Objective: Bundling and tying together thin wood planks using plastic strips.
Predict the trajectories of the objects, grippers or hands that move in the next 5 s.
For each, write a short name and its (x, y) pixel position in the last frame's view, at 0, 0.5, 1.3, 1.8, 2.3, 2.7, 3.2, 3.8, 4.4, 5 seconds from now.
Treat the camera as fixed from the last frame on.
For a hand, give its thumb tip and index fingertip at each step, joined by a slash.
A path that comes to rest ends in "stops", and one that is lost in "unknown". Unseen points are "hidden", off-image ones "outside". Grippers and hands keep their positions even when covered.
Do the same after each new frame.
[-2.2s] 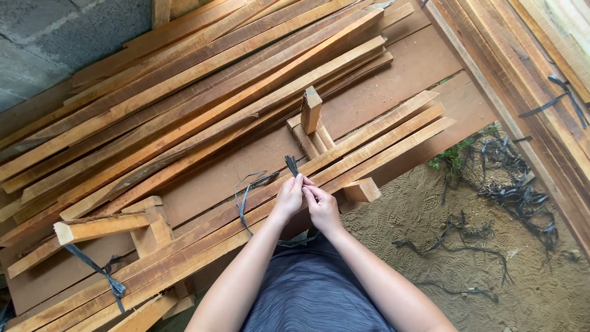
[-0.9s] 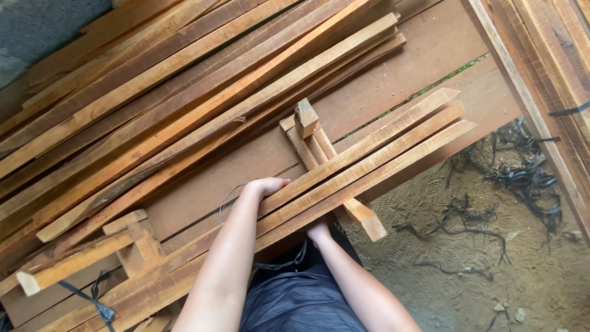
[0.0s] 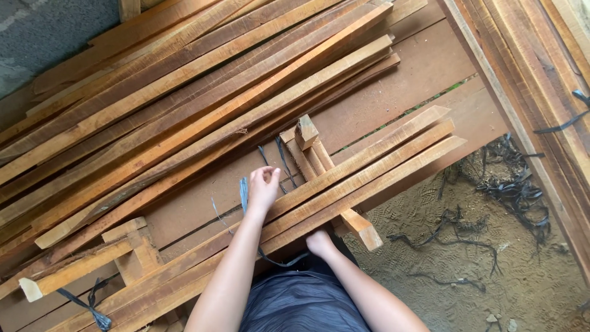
black plastic strip: (286, 262) (283, 171) (274, 171) (277, 169) (283, 162) (273, 160) (278, 184) (265, 191) (274, 191) (267, 177)
left hand: (279, 170)/(273, 170) (293, 181)/(285, 191) (242, 127)/(237, 131) (289, 182)/(276, 191) (295, 171)/(289, 184) (276, 164)/(280, 175) (282, 186)/(283, 195) (278, 184)/(280, 199) (272, 186)/(278, 202) (271, 177)/(277, 191)
right hand: (309, 237)/(311, 240) (304, 233)/(305, 236) (303, 225)/(302, 233) (307, 228)/(305, 229) (303, 233)/(305, 238) (301, 235)/(306, 239) (312, 245)/(313, 256) (302, 232)/(306, 254) (265, 129)/(254, 149) (274, 199)/(279, 195)

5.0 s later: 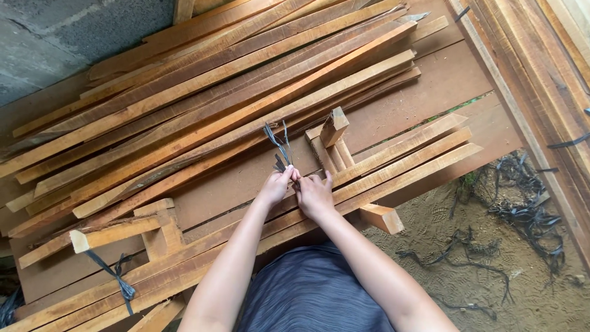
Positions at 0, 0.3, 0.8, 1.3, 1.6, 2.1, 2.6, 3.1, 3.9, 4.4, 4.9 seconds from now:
black plastic strip: (289, 168) (294, 178) (294, 176) (296, 175) (294, 176) (295, 176) (294, 175) (299, 174) (309, 170) (304, 184) (300, 188)
left hand: (293, 168)/(298, 181) (291, 180)/(269, 161) (277, 198)/(265, 206) (253, 190)/(246, 193) (282, 214)/(279, 205) (260, 200)/(261, 198) (267, 183)/(268, 184) (305, 193)/(306, 195) (298, 176)/(306, 190) (301, 182)/(309, 196) (297, 183)/(308, 188)
right hand: (295, 190)/(299, 187) (297, 184)/(302, 189) (299, 186)/(303, 188) (300, 185)/(303, 188) (300, 184)/(303, 187) (299, 184)/(303, 187) (300, 184)/(303, 186) (301, 178)/(303, 181) (305, 148)/(300, 168) (302, 150)/(308, 148) (307, 195)/(303, 195)

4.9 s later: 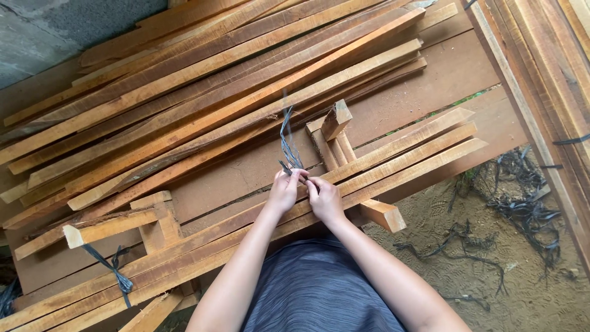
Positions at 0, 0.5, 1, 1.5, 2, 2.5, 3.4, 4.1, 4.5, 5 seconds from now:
black plastic strip: (301, 175) (302, 166) (304, 172) (303, 172) (302, 172) (305, 174) (303, 181) (304, 178) (302, 184) (308, 186)
left hand: (298, 170)/(309, 175) (308, 175)/(315, 164) (304, 158)/(308, 172) (275, 121)/(283, 133) (304, 167)/(309, 177) (306, 176)/(306, 177) (302, 171)/(302, 174) (302, 170)/(300, 175) (298, 166)/(304, 174) (310, 178)/(311, 182)
right hand: (308, 182)/(304, 182) (305, 181)/(307, 190) (304, 175)/(304, 187) (305, 173)/(300, 186) (308, 172)/(303, 179) (308, 176)/(314, 173) (310, 186)/(305, 183) (308, 178)/(305, 179) (305, 196)/(309, 202) (308, 198)/(310, 201)

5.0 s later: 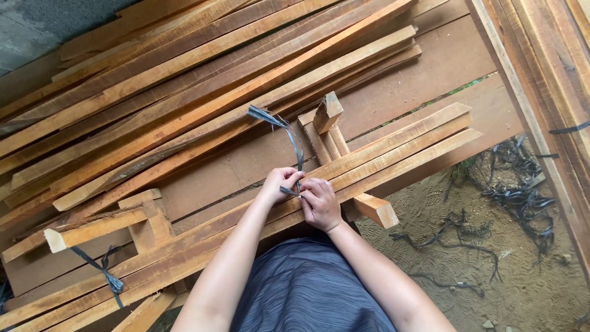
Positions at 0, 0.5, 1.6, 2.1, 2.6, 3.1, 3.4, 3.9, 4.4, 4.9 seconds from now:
black plastic strip: (299, 183) (299, 177) (301, 185) (301, 188) (301, 183) (302, 184) (300, 170) (305, 157) (288, 154) (297, 166)
left hand: (301, 173)/(303, 177) (297, 165)/(301, 173) (296, 165)/(301, 173) (296, 165)/(302, 173) (294, 183)/(302, 178) (296, 182)/(298, 180) (288, 178)/(290, 170) (274, 156)/(282, 166) (298, 155)/(299, 170) (300, 155)/(300, 172)
right hand: (298, 195)/(301, 198) (304, 182)/(300, 193) (311, 199)/(312, 195) (306, 209)/(305, 209) (304, 194)/(309, 189) (308, 200)/(313, 199) (320, 192)/(313, 180) (316, 165)/(306, 168) (293, 177)/(295, 178) (298, 167)/(300, 179)

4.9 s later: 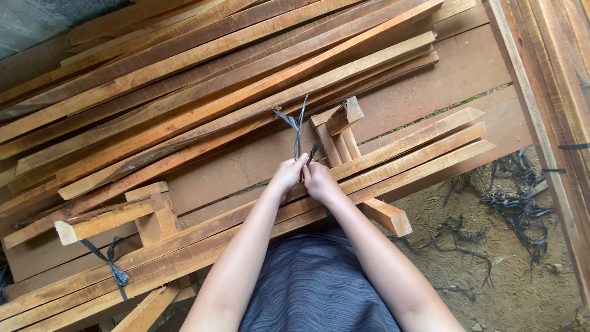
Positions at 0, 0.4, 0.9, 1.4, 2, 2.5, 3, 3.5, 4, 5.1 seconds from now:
black plastic strip: (302, 164) (302, 169) (303, 166) (301, 166) (302, 175) (293, 174) (296, 180) (304, 182) (303, 178) (308, 170)
left hand: (307, 154)/(306, 171) (298, 157)/(306, 163) (302, 160)/(306, 166) (302, 168)/(301, 165) (301, 164)/(301, 167) (294, 162)/(297, 166) (290, 160)/(295, 166) (307, 178)/(305, 178) (299, 160)/(304, 167) (309, 163)/(305, 183)
right hand: (304, 166)/(305, 178) (308, 162)/(303, 170) (312, 159)/(307, 166) (309, 175)/(304, 164) (308, 180)/(303, 181) (303, 174)/(299, 168) (302, 193)/(304, 196) (306, 201)/(305, 201) (303, 194)/(301, 194) (301, 195)/(300, 195)

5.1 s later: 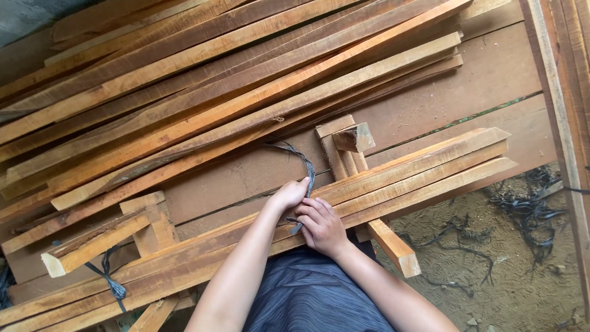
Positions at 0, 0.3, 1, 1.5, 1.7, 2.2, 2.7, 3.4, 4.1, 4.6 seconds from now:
black plastic strip: (309, 188) (309, 186) (302, 193) (306, 203) (304, 207) (293, 212) (304, 191) (307, 184) (305, 201) (313, 191)
left hand: (310, 179)/(305, 198) (312, 190)/(313, 194) (296, 177)/(303, 185) (299, 190)/(306, 188) (296, 202)/(305, 196) (274, 204)/(281, 199) (295, 188)/(296, 195) (303, 176)/(307, 177) (305, 178)/(307, 186) (314, 195)/(312, 190)
right hand: (298, 220)/(298, 219) (300, 224)/(298, 220) (300, 222)/(294, 222) (300, 226)/(301, 220) (304, 231)/(299, 220) (295, 221)/(290, 220) (295, 204)/(292, 201) (298, 221)/(305, 222) (302, 233)/(307, 236) (292, 225)/(297, 234)

